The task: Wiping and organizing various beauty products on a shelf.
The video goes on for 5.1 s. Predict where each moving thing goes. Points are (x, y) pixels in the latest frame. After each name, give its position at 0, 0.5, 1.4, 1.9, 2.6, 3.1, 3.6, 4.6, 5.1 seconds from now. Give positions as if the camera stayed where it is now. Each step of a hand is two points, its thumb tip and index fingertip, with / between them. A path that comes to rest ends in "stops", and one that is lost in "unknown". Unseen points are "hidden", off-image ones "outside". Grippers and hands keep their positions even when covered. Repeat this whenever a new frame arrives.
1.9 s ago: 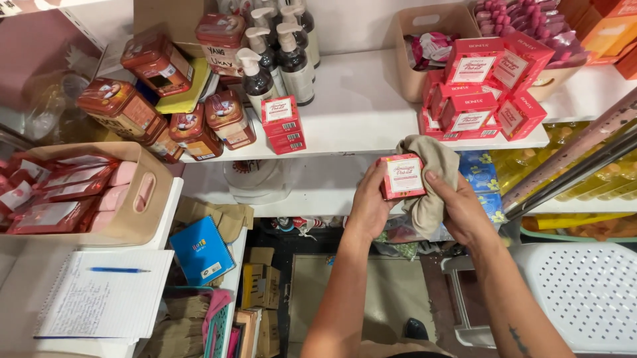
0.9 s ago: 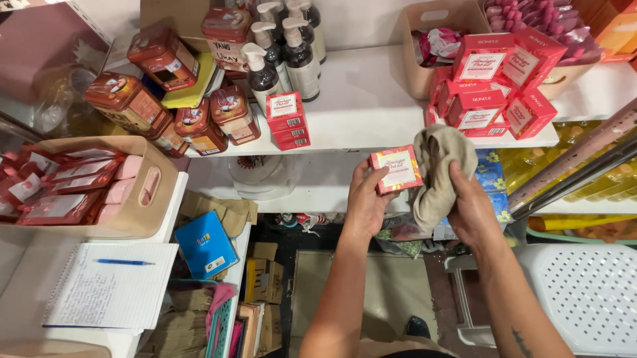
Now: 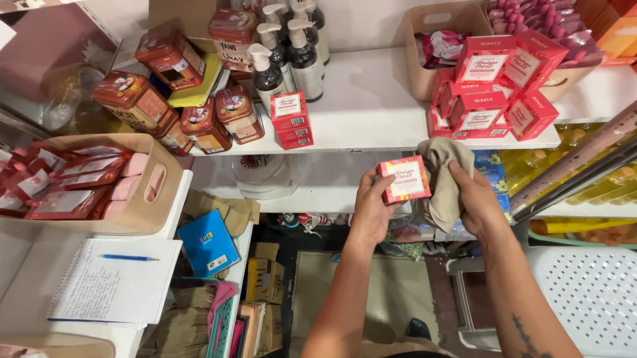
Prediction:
beige cloth: (445, 179) (429, 193) (403, 165) (414, 165) (444, 175) (414, 168) (447, 180) (438, 176) (421, 179)
red soap box with white label: (404, 180) (401, 182) (383, 180) (387, 175) (392, 168) (405, 189) (397, 176) (406, 177) (394, 173)
left hand: (390, 176)/(385, 167) (398, 185)/(387, 171) (396, 190)/(385, 168) (382, 165)/(391, 167) (380, 164)/(380, 161) (405, 178)/(405, 170) (383, 171)/(382, 172) (399, 186)/(388, 170) (384, 182)/(377, 165)
right hand: (454, 163)/(442, 161) (428, 182)/(426, 171) (417, 191)/(407, 163) (413, 188)/(419, 165) (453, 169)/(454, 157) (421, 186)/(420, 159) (460, 166)/(450, 158) (437, 182)/(443, 161) (430, 176)/(432, 152)

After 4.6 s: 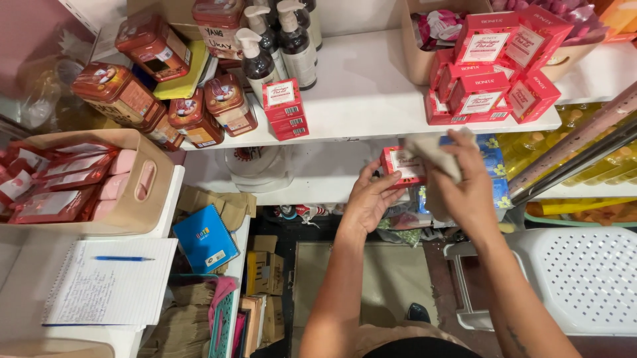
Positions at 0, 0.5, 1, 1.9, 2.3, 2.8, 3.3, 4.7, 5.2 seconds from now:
beige cloth: (436, 164) (419, 168) (350, 169) (314, 104) (311, 116) (318, 119) (382, 134) (527, 104) (535, 98)
red soap box with white label: (403, 166) (391, 163) (318, 128) (286, 91) (281, 89) (286, 82) stops
red soap box with white label: (535, 39) (535, 39) (535, 39) (535, 39) (535, 39) (535, 39) (535, 39) (543, 38) (557, 34)
left hand: (396, 176)/(385, 159) (381, 172)/(373, 155) (304, 139)/(288, 122) (268, 95)/(263, 94) (260, 98)/(260, 91) (263, 111)/(250, 104) (355, 151)/(325, 136) (494, 86)/(484, 60) (513, 89)/(504, 59)
right hand: (435, 171)/(442, 149) (428, 164)/(429, 140) (345, 167)/(340, 138) (322, 110)/(307, 87) (317, 119)/(302, 99) (326, 128)/(312, 101) (393, 146)/(389, 116) (529, 92)/(529, 55) (539, 75)/(549, 45)

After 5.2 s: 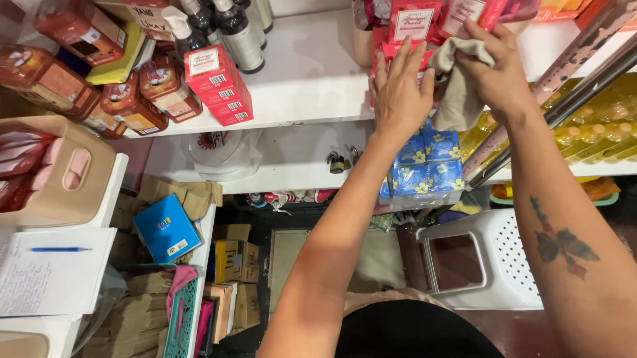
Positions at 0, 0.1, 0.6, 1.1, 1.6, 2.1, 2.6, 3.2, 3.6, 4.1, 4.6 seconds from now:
beige cloth: (458, 83) (469, 83) (423, 154) (370, 176) (338, 139) (316, 150) (362, 138) (356, 159) (351, 164) (359, 150) (284, 144)
red soap box with white label: (471, 15) (477, 16) (401, 100) (343, 136) (331, 148) (327, 147) (322, 146) (334, 154) (333, 151) (315, 151) (299, 170)
left hand: (432, 73)/(422, 42) (430, 70)/(419, 40) (356, 100)/(383, 96) (321, 137)/(335, 134) (314, 143)/(330, 139) (309, 150)/(323, 142) (298, 139)/(320, 138) (316, 147)/(326, 143) (311, 141)/(333, 142) (289, 143)/(306, 143) (286, 153)/(301, 147)
right hand: (459, 59)/(468, 26) (471, 59)/(478, 28) (425, 127)/(415, 108) (365, 148)/(359, 144) (331, 128)/(341, 103) (321, 183)/(309, 153) (355, 153)/(364, 129) (355, 141)/(360, 131) (350, 148)/(344, 142) (352, 141)/(355, 133) (288, 154)/(288, 136)

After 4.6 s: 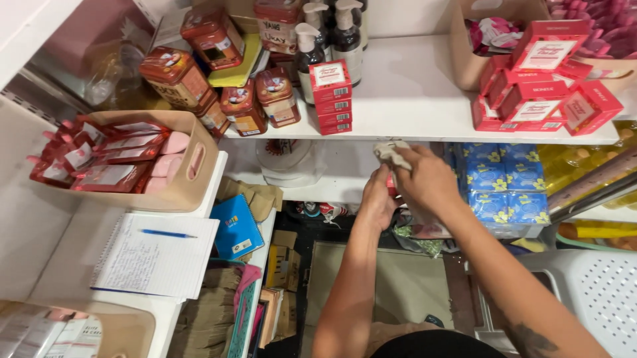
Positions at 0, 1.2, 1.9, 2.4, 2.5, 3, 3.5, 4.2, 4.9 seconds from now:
beige cloth: (394, 156) (357, 118) (356, 109) (385, 117) (394, 122) (498, 121) (569, 117) (555, 111) (513, 142)
red soap box with white label: (391, 183) (319, 73) (319, 72) (323, 63) stops
red soap box with white label: (535, 103) (535, 103) (535, 103) (535, 103) (535, 103) (535, 103) (535, 103) (529, 92) (454, 148)
left hand: (383, 165)/(394, 161) (320, 96)/(297, 66) (320, 88)/(299, 67) (350, 144)/(315, 118) (367, 151)/(341, 118) (466, 144)/(461, 115) (515, 130)/(505, 94) (512, 115)/(496, 89) (441, 140)/(448, 138)
right hand: (399, 166)/(397, 149) (335, 96)/(340, 75) (339, 92)/(342, 70) (378, 114)/(385, 91) (387, 121)/(395, 98) (487, 135)/(501, 109) (560, 132)/(576, 103) (543, 122)/(560, 89) (520, 115)/(530, 100)

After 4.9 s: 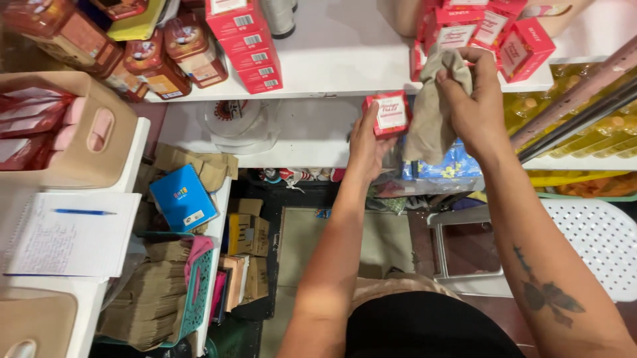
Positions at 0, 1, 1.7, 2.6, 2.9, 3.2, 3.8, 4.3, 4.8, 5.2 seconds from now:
beige cloth: (436, 104) (375, 153) (343, 142) (340, 168) (318, 129) (267, 75) (234, 25) (257, 39) (279, 55) (351, 77)
red soap box with white label: (387, 113) (316, 129) (338, 157) (316, 133) (291, 106) (245, 52) (235, 12) (228, 13) outside outside
left hand: (373, 105)/(384, 103) (281, 120)/(314, 119) (330, 133)/(349, 134) (293, 121)/(314, 126) (284, 104)/(260, 92) (259, 81)/(190, 28) (234, 34)/(198, 2) (200, 25)/(176, 6) (232, 70)/(193, 55) (318, 108)/(285, 84)
right hand: (440, 74)/(451, 56) (376, 148)/(384, 126) (348, 175)/(335, 143) (333, 163)/(336, 151) (305, 130)/(317, 101) (258, 77)/(262, 48) (225, 24)/outside (251, 36)/(257, 9) (274, 59)/(280, 31) (349, 87)/(355, 61)

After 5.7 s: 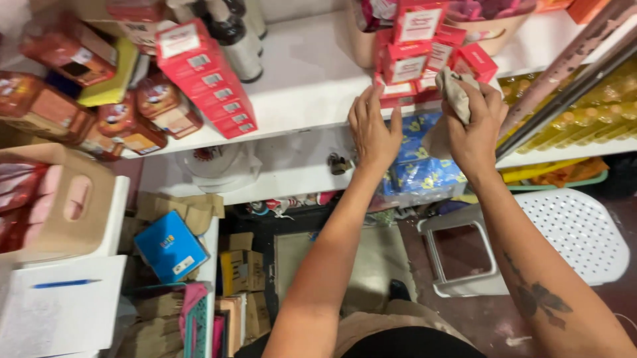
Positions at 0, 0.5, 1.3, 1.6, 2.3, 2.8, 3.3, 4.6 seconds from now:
beige cloth: (453, 99) (448, 79) (433, 104) (413, 120) (354, 176) (317, 177) (322, 167) (302, 156)
red soap box with white label: (420, 21) (414, 32) (404, 49) (353, 130) (337, 173) (318, 195) (315, 176) (274, 130)
left hand: (398, 109)/(379, 85) (410, 68)/(384, 36) (391, 64)/(369, 48) (334, 131)/(340, 129) (326, 174)/(331, 169) (311, 175)/(324, 170) (304, 167)/(317, 164) (279, 145)/(263, 147)
right hand: (446, 108)/(458, 84) (443, 86)/(472, 35) (422, 95)/(429, 50) (403, 112)/(395, 98) (354, 157)/(357, 143) (327, 210)/(310, 179) (323, 191)/(314, 162) (289, 148)/(293, 128)

